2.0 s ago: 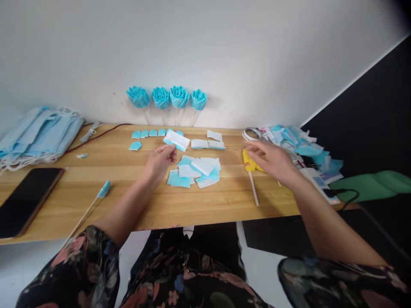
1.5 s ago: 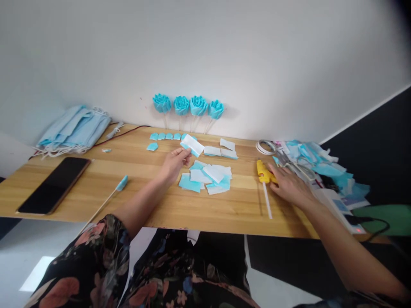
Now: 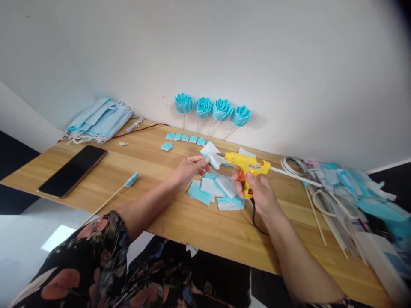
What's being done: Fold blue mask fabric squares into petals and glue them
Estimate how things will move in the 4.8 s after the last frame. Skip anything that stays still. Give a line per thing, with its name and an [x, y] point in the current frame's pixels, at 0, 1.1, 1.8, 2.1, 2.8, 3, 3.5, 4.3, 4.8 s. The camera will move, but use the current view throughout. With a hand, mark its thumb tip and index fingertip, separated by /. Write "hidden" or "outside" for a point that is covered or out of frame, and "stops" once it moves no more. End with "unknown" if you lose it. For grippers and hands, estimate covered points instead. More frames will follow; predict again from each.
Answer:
yellow hot glue gun: [248, 166] [245, 166] [271, 160] [285, 185] [280, 194] stops
blue and white mask fabric square: [213, 155] [212, 155] [211, 153] [211, 153] [216, 160] [214, 158] [211, 160] [218, 159] [221, 163]
left hand: [212, 159]/[210, 167] [212, 160]/[211, 167] [209, 156]/[205, 165] [210, 157]/[205, 164] [214, 162]/[209, 170] [213, 162]/[209, 169] [213, 164]/[209, 166] [219, 168]/[215, 168] [216, 168]/[211, 171]
right hand: [246, 171]/[235, 173] [243, 171]/[234, 172] [259, 165]/[262, 163] [279, 190]/[285, 172] [225, 174]/[220, 160] [220, 168]/[213, 169] [216, 171]/[213, 171] [221, 167]/[224, 156] [219, 170]/[220, 154]

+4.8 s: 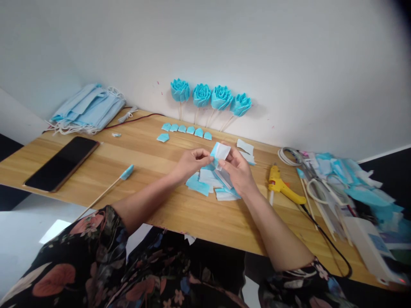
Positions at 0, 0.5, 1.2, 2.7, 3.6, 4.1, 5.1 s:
blue and white mask fabric square: [220, 154] [222, 154] [219, 163] [214, 161] [217, 161] [216, 165] [215, 158]
right hand: [217, 161]/[219, 145] [219, 160]/[221, 142] [219, 159]/[220, 158] [218, 158]/[219, 163] [227, 152]/[221, 148] [219, 158]/[217, 162] [217, 162]/[217, 165]

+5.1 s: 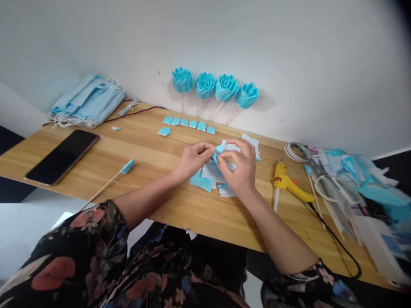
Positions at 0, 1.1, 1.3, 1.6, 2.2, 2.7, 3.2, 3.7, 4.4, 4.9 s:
left hand: [217, 149]/[215, 154] [219, 153]/[220, 146] [218, 154]/[221, 147] [218, 153]/[222, 146] [218, 152]/[222, 145] [216, 150]/[220, 139] [216, 153]/[221, 139] [217, 147]/[218, 148] [218, 149]/[211, 157] [220, 151]/[212, 158]
right hand: [220, 157]/[220, 160] [224, 151]/[223, 140] [227, 149]/[224, 143] [225, 150]/[224, 145] [223, 152]/[219, 146] [219, 156]/[220, 139] [220, 154]/[220, 141] [224, 153]/[226, 138] [240, 147]/[237, 149] [226, 150]/[225, 158]

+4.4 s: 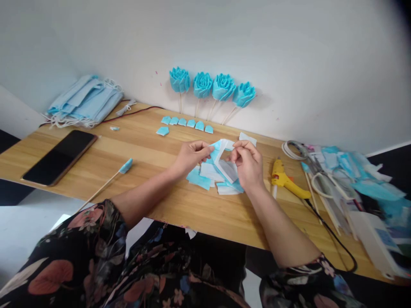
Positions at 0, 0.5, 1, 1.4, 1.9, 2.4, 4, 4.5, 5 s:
blue and white mask fabric square: [219, 151] [218, 153] [218, 153] [218, 153] [220, 155] [229, 148] [227, 149] stops
left hand: [216, 147]/[209, 156] [218, 150]/[210, 157] [218, 149]/[211, 157] [218, 150]/[211, 156] [217, 149]/[210, 156] [238, 235]/[241, 250] [166, 214]/[171, 212] unknown
right hand: [237, 145]/[235, 147] [224, 149]/[223, 157] [222, 151]/[223, 157] [226, 146]/[222, 153] [217, 155]/[220, 159] [226, 147]/[228, 151] [225, 147]/[227, 154] [223, 149]/[225, 153] [222, 149]/[224, 154]

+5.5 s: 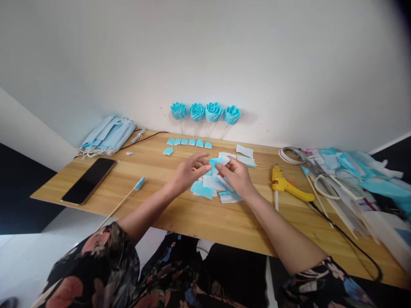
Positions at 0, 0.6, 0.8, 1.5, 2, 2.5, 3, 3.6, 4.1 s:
blue and white mask fabric square: [218, 163] [206, 153] [205, 152] [207, 155] [213, 160] [219, 165] [220, 164] [221, 166] [223, 162]
left hand: [212, 168]/[211, 160] [205, 150]/[200, 159] [203, 149]/[197, 159] [204, 151]/[201, 160] [212, 156]/[206, 165] [215, 157]/[211, 164] [221, 167]/[213, 167] [216, 165]/[209, 168] [204, 149]/[198, 156]
right hand: [215, 164]/[219, 168] [221, 158]/[218, 163] [221, 158]/[218, 165] [227, 164]/[224, 169] [222, 157]/[219, 152] [216, 163]/[215, 156] [216, 164]/[216, 156] [214, 167]/[214, 154] [220, 162]/[220, 151]

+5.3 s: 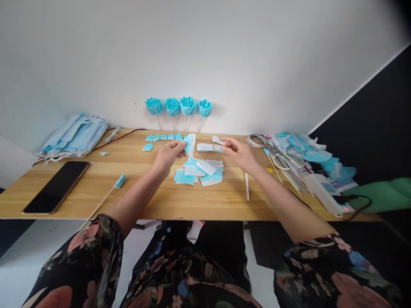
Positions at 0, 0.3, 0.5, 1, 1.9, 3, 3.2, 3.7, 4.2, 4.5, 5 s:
yellow hot glue gun: [248, 161] [248, 161] [248, 161] [238, 134] [213, 145] [218, 144] [214, 145] [210, 150] [209, 152] [208, 154] [213, 146]
blue and white mask fabric square: [189, 144] [185, 137] [183, 142] [185, 143] [188, 147] [188, 147] [185, 144] [185, 143] [185, 143] [182, 142] [185, 144]
left hand: [189, 142]/[186, 150] [184, 135]/[181, 144] [182, 138]/[180, 147] [183, 141]/[182, 149] [186, 145]/[185, 153] [185, 144]/[184, 152] [183, 141]/[182, 149] stops
right hand: [222, 149]/[219, 142] [260, 169]/[252, 158] [261, 170]/[252, 158] [234, 138]/[229, 141] [212, 147]/[209, 156] [214, 147]/[211, 154] [212, 147]/[209, 156] [207, 154]/[208, 163] [206, 156]/[208, 165] [205, 160]/[207, 167] [210, 149]/[208, 158]

